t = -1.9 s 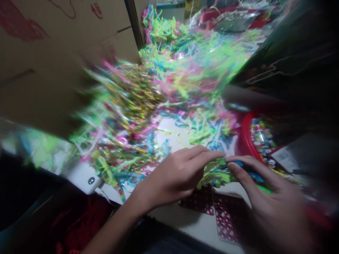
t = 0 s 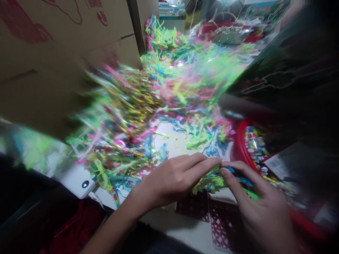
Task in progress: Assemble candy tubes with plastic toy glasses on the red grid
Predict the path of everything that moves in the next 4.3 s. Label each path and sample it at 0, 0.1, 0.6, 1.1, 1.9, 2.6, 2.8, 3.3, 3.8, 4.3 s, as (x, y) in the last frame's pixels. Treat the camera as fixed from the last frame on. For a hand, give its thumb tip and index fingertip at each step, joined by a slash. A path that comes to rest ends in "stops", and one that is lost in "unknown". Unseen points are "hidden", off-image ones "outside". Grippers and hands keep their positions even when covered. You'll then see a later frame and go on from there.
left hand: (202, 173)/(221, 161) (202, 172)/(220, 161) (201, 171)/(216, 160) (202, 172)/(217, 163) (203, 173)/(218, 167) (208, 174)/(228, 168) (210, 173)/(228, 167) (212, 172)/(229, 171) (212, 170)/(224, 168) (212, 170)/(227, 169)
right hand: (222, 170)/(220, 169) (222, 170)/(221, 170) (221, 180)/(217, 176) (222, 178)/(218, 177) (228, 170)/(226, 168) (244, 183)/(236, 170) (242, 179)/(233, 168) (243, 180)/(232, 162) (243, 177)/(233, 163) (239, 173)/(232, 162)

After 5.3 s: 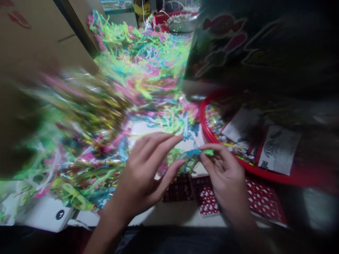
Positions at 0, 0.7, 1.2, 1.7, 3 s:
blue toy glasses with candy tube: hidden hidden hidden (120, 204) (217, 179)
left hand: (178, 163)/(182, 140) (187, 157)/(197, 147) (186, 162)/(192, 142) (97, 225)/(116, 216) (106, 210)/(91, 209)
right hand: (198, 153)/(199, 149) (203, 152)/(196, 137) (202, 157)/(200, 134) (163, 226)/(152, 212) (191, 185)/(191, 185)

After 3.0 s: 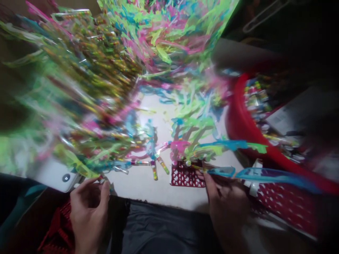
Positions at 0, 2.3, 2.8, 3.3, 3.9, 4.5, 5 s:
blue toy glasses with candy tube: (249, 176) hidden (247, 185) (257, 181) (227, 149) (227, 153) (223, 148)
yellow-green toy glasses with candy tube: (78, 165) (111, 210) (142, 196) (165, 203) (174, 202) (183, 201) (199, 166)
left hand: (110, 182)/(94, 177) (160, 190)/(162, 183) (170, 181)/(169, 171) (173, 182)/(173, 171) unknown

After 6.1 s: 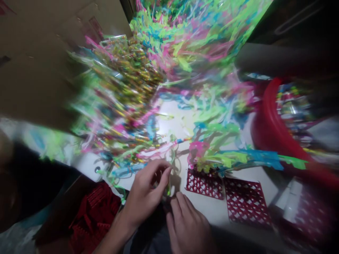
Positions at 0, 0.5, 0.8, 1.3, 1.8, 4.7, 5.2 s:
green toy glasses with candy tube: (172, 164) (182, 180) (190, 192) (203, 213) (220, 219) hidden hidden
blue toy glasses with candy tube: hidden hidden (318, 227) (296, 198) (266, 171) hidden hidden
blue toy glasses with candy tube: (126, 171) (126, 171) (126, 171) (126, 171) (126, 171) (128, 184) (133, 199)
green and white toy glasses with candy tube: hidden hidden hidden hidden hidden (135, 204) (119, 217)

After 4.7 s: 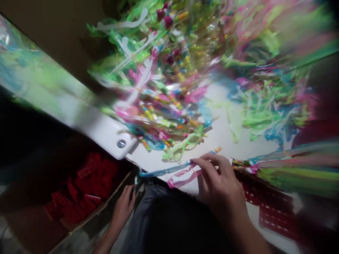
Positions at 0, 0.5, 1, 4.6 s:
blue toy glasses with candy tube: (165, 171) (168, 189) (171, 179) (176, 160)
green and white toy glasses with candy tube: (135, 183) (124, 197) (140, 185) hidden
left hand: (137, 190)/(136, 187) (117, 215)/(112, 211) (127, 220)/(107, 215) (176, 194)/(187, 177)
right hand: (204, 169)/(195, 159) (206, 174)/(195, 158) (212, 145)/(201, 126) (212, 181)/(200, 165)

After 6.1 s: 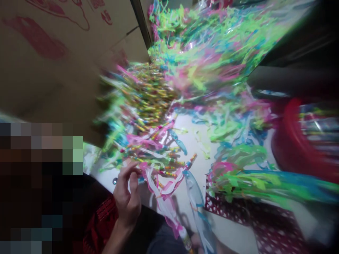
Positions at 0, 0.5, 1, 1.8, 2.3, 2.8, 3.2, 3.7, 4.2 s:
pink toy glasses with candy tube: (173, 183) (173, 183) (173, 183) (178, 181) (202, 202) (249, 241) (243, 225) (232, 239) (189, 237)
blue toy glasses with candy tube: hidden (216, 223) (253, 224) (331, 226) (308, 229) outside (331, 235) (322, 223) outside
pink toy glasses with candy tube: hidden (176, 223) (224, 228) (311, 236) (292, 204) (284, 200) stops
left hand: (134, 174)/(136, 164) (201, 236)/(207, 228) (205, 229)/(214, 216) (171, 196)/(169, 186) unknown

